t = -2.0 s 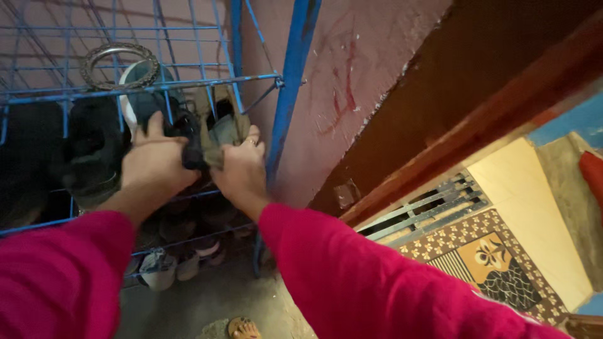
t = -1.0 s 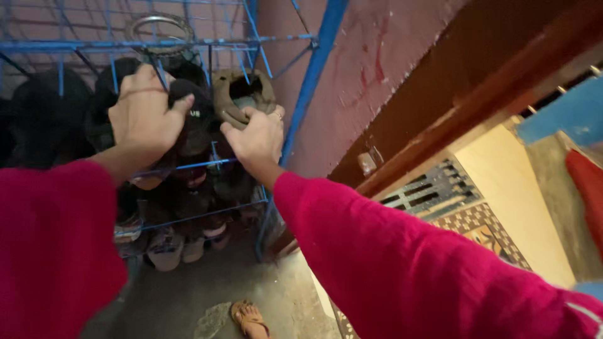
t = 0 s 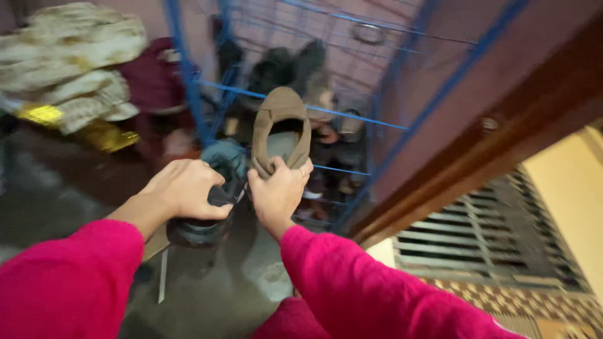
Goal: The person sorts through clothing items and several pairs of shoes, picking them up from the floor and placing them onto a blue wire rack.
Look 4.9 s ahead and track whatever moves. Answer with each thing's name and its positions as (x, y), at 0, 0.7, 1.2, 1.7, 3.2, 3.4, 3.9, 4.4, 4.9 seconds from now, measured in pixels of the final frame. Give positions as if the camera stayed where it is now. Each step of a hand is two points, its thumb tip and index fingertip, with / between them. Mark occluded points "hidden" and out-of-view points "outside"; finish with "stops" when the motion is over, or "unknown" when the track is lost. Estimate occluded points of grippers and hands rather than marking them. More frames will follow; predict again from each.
black and teal sneaker: (213, 193) outside hidden hidden hidden hidden hidden hidden hidden
brown loafer: (281, 132) outside outside stops
dark worn shoe: (271, 72) (271, 72) (271, 72) (271, 72) (262, 116) (263, 111) (264, 92) (125, 138) outside
dark worn shoe: (309, 64) (309, 64) (309, 64) (309, 64) (308, 108) (301, 108) (309, 103) (197, 130) outside
left hand: (226, 211)/(216, 190) outside outside (215, 112)/(206, 86) (257, 145)/(271, 123) (266, 141)/(272, 119) (262, 99)/(271, 88) (73, 151)/(89, 134) outside
right hand: (251, 171)/(272, 161) outside outside (239, 121)/(246, 106) (302, 140)/(302, 107) (297, 139)/(286, 123) (306, 120)/(320, 100) (171, 172)/(186, 143) outside

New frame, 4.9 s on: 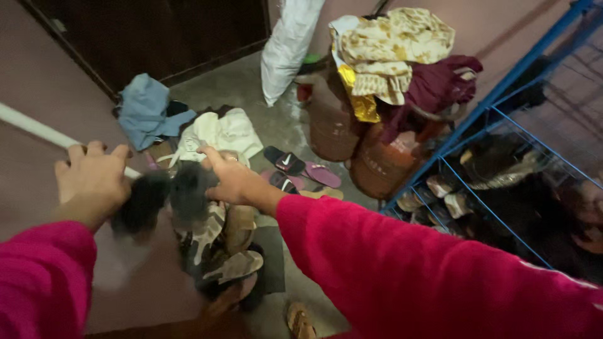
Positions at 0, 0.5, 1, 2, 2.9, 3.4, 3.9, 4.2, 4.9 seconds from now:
tan and pink sandal: (566, 198) (566, 198) (584, 208) (568, 212) (297, 158) hidden hidden hidden hidden
left hand: (123, 180)/(125, 154) (311, 151)/(315, 127) (572, 221)/(570, 192) (550, 225)/(520, 219) (297, 111)/(284, 124) (235, 184)/(226, 169) (453, 92)/(449, 87) outside outside
right hand: (209, 195)/(200, 151) (363, 176)/(369, 141) (583, 236)/outside (574, 244)/(588, 234) (324, 150)/(323, 129) (289, 164)/(283, 148) (497, 136)/(489, 125) outside outside

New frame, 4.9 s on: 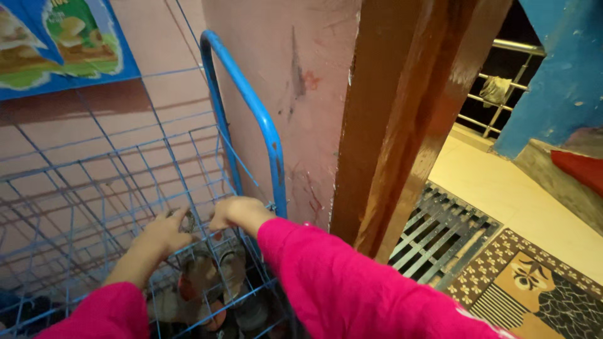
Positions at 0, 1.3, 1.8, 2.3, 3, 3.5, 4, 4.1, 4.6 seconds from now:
ornate metal bangle: (187, 222) (178, 229) (175, 202) (66, 201) hidden hidden hidden hidden hidden
left hand: (195, 240)/(187, 207) (171, 232)/(162, 219) (173, 193)/(163, 194) (68, 184)/(63, 187) unknown
right hand: (218, 236)/(225, 225) (211, 234)/(213, 224) (211, 220)/(208, 186) (131, 189)/(139, 168) unknown

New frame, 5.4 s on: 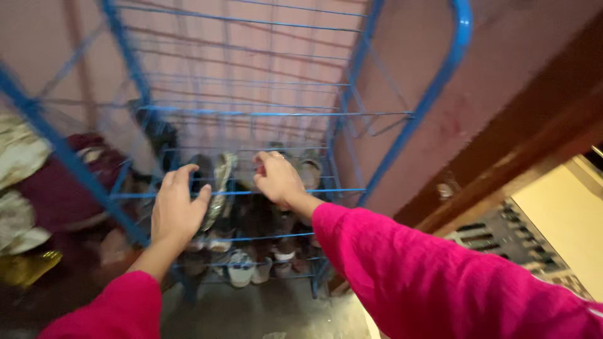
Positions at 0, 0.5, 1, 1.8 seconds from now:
left hand: (206, 187)/(193, 168) (287, 216)/(264, 207) (289, 228)/(269, 210) (272, 244)/(275, 204)
right hand: (258, 178)/(257, 166) (319, 234)/(315, 204) (325, 240)/(316, 194) (327, 231)/(341, 183)

